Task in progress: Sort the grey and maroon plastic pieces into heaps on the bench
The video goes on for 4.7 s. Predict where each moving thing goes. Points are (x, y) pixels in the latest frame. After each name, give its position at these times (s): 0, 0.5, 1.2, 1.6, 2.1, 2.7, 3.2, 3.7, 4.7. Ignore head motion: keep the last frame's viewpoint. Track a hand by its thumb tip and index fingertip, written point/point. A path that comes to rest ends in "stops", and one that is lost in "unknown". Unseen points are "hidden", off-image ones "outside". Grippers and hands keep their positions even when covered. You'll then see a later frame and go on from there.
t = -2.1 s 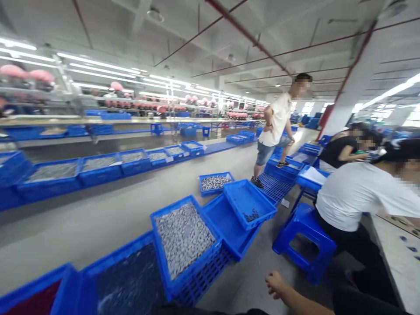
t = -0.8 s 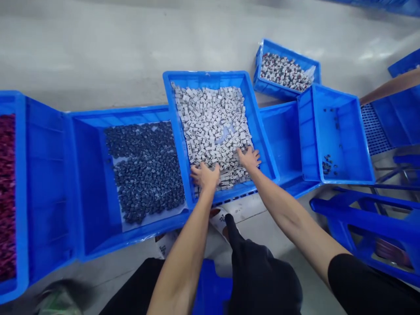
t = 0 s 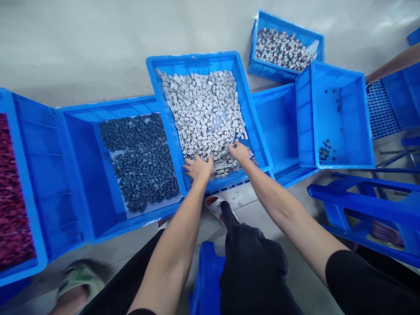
left hand: (209, 156)/(197, 157) (208, 163)/(198, 159) (215, 153)/(202, 146) (213, 157)/(198, 151) (211, 157)/(205, 154) (208, 157)/(205, 156) (210, 161)/(207, 157) (182, 161)/(167, 151) (190, 153)/(183, 138)
right hand: (229, 146)/(230, 148) (232, 150)/(233, 139) (206, 139)/(211, 133) (208, 140)/(213, 137) (213, 146)/(215, 148) (213, 148)/(215, 150) (214, 151)/(215, 153) (245, 136)/(249, 124) (240, 136)/(238, 125)

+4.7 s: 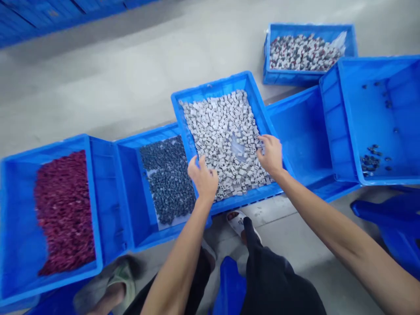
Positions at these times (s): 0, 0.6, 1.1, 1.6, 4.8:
handful of grey plastic pieces: hidden hidden (233, 179) (241, 177) (246, 178)
left hand: (210, 170)/(204, 156) (230, 186)/(223, 176) (226, 179)/(228, 176) (234, 173)/(238, 170) (233, 164)/(237, 159)
right hand: (260, 150)/(257, 138) (231, 181)/(229, 172) (232, 175)/(233, 174) (233, 176)/(237, 171) (251, 168)/(245, 170)

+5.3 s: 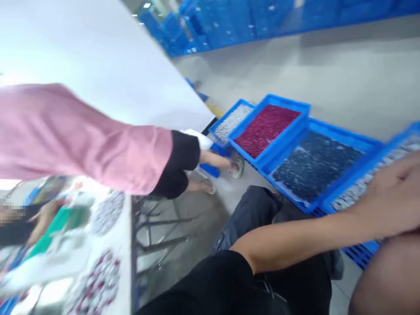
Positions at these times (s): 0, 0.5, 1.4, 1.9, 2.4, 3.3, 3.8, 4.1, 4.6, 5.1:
handful of grey plastic pieces: (326, 238) (136, 266) outside outside hidden hidden hidden hidden hidden hidden

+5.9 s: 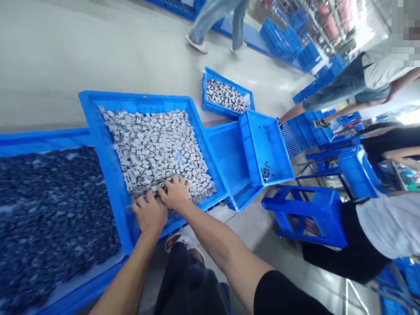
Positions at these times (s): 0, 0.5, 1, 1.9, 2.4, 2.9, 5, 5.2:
left hand: (158, 198)/(152, 193) (165, 205)/(165, 198) (171, 207)/(170, 201) (174, 200)/(168, 199) (169, 196)/(173, 199) unknown
right hand: (157, 189)/(163, 186) (170, 197)/(173, 190) (171, 195)/(173, 195) (172, 201)/(175, 200) (171, 200)/(177, 194) (174, 197)/(175, 197) unknown

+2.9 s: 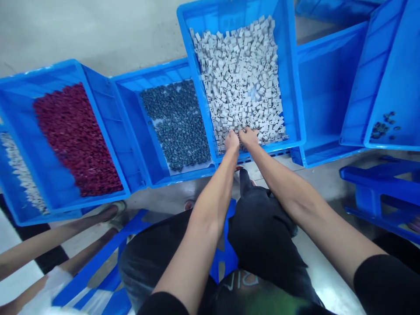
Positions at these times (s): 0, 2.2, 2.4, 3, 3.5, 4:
handful of grey plastic pieces: (239, 136) hidden hidden outside outside outside

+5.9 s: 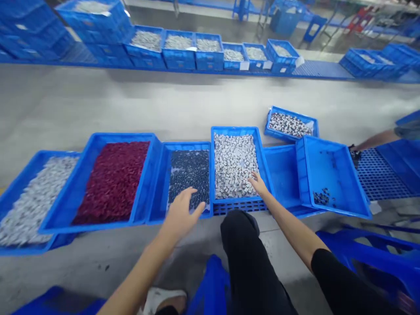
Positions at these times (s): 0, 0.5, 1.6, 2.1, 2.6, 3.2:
left hand: (201, 201)/(198, 192) (229, 150)/(227, 144) (228, 186)/(227, 181) (229, 185)/(225, 177) (234, 188)/(230, 182) (233, 186)/(230, 182)
right hand: (244, 172)/(246, 170) (232, 149)/(235, 145) (229, 181)/(229, 180) (240, 182)/(244, 180) (237, 182)/(238, 181) (236, 181)/(238, 182)

